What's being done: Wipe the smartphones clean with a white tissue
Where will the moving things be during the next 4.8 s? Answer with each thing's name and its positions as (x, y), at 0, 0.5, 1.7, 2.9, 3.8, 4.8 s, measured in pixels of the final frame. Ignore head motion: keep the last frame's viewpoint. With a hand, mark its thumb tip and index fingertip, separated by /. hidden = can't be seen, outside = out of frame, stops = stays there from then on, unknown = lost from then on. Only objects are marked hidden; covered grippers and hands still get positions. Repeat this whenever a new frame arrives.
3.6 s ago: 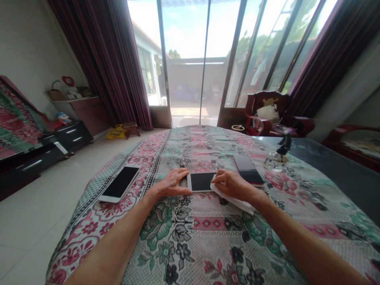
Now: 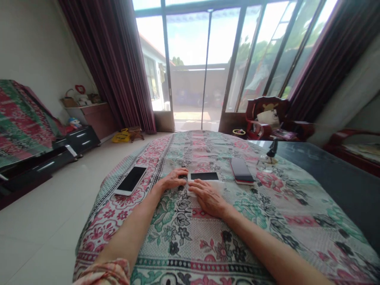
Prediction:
white tissue: (211, 187) (213, 188) (220, 190) (239, 190) (222, 188) (219, 187)
left hand: (185, 183)/(190, 177) (186, 182)/(191, 178) (192, 190)/(190, 173) stops
right hand: (198, 197)/(188, 191) (199, 197)/(189, 193) (201, 192)/(195, 189) (219, 181)/(215, 180) (204, 177)/(204, 180) (197, 176)/(196, 179)

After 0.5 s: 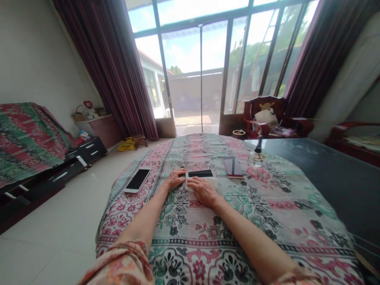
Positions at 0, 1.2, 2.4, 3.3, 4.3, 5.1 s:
white tissue: (207, 182) (212, 183) (230, 182) (215, 182) stops
left hand: (184, 179)/(189, 176) (189, 186)/(188, 171) stops
right hand: (194, 190)/(186, 187) (196, 186)/(191, 184) (212, 176)/(209, 176) (200, 174)/(200, 177) (193, 173)/(192, 176) (199, 170)/(200, 173)

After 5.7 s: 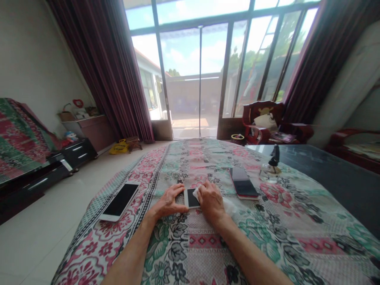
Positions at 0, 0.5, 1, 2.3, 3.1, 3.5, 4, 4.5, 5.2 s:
white tissue: (226, 205) (239, 204) (241, 204) (200, 207) (221, 207) (240, 206) (213, 197) (214, 209) (215, 206)
left hand: (186, 210)/(187, 191) (186, 211)/(186, 190) (186, 210)/(186, 189) (185, 211)/(187, 190) (184, 211)/(186, 190) (184, 210)/(187, 190) (181, 204)/(186, 191) (176, 199)/(185, 192) (177, 199)/(186, 192)
right hand: (200, 191)/(200, 193) (213, 187)/(213, 191) (213, 188)/(213, 193) (201, 202)/(201, 207) (193, 203)/(192, 207) (211, 193)/(210, 196) (188, 192)/(187, 196) (187, 207)/(183, 211) (188, 207)/(182, 208)

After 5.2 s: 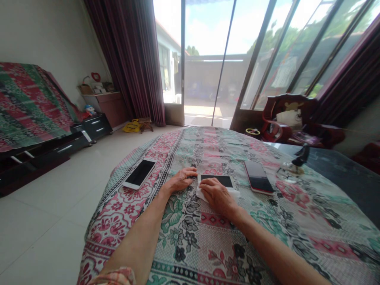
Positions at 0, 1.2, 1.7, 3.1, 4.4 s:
white tissue: (229, 193) (218, 188) (243, 189) (222, 184) (225, 192)
left hand: (191, 181)/(199, 177) (193, 182)/(201, 175) (196, 188)/(200, 180) (201, 195)/(207, 176) (201, 195)/(207, 176)
right hand: (202, 189)/(197, 189) (221, 186)/(220, 189) (217, 185)/(212, 182) (223, 181)/(222, 185) (226, 189)/(223, 189)

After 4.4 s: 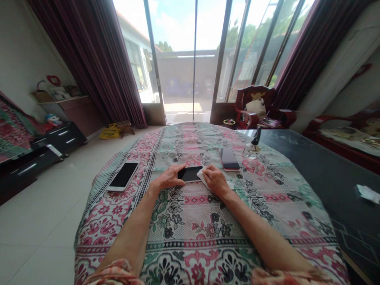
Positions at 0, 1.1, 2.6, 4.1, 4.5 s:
white tissue: (203, 177) (204, 176) (201, 179) (217, 183) (207, 182)
left hand: (184, 183)/(187, 166) (184, 183)/(188, 166) (183, 184)/(187, 166) (176, 182)/(182, 166) (176, 182)/(182, 166)
right hand: (203, 173)/(201, 175) (204, 174)/(201, 173) (205, 178)/(202, 179) (195, 180)/(191, 182) (185, 181)/(182, 183)

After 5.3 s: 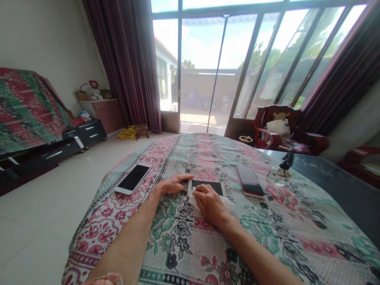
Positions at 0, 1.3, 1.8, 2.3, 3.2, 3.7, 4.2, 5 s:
white tissue: (222, 203) (242, 200) (229, 193) (217, 189) (244, 197) (225, 190) (227, 192) (231, 191)
left hand: (182, 188)/(195, 177) (187, 183)/(192, 181) stops
right hand: (197, 196)/(193, 200) (216, 185)/(214, 188) (204, 185)/(200, 185) (193, 184)/(190, 186) (218, 186)/(213, 186) (200, 183)/(198, 186) (204, 185)/(200, 186) (206, 183)/(203, 186)

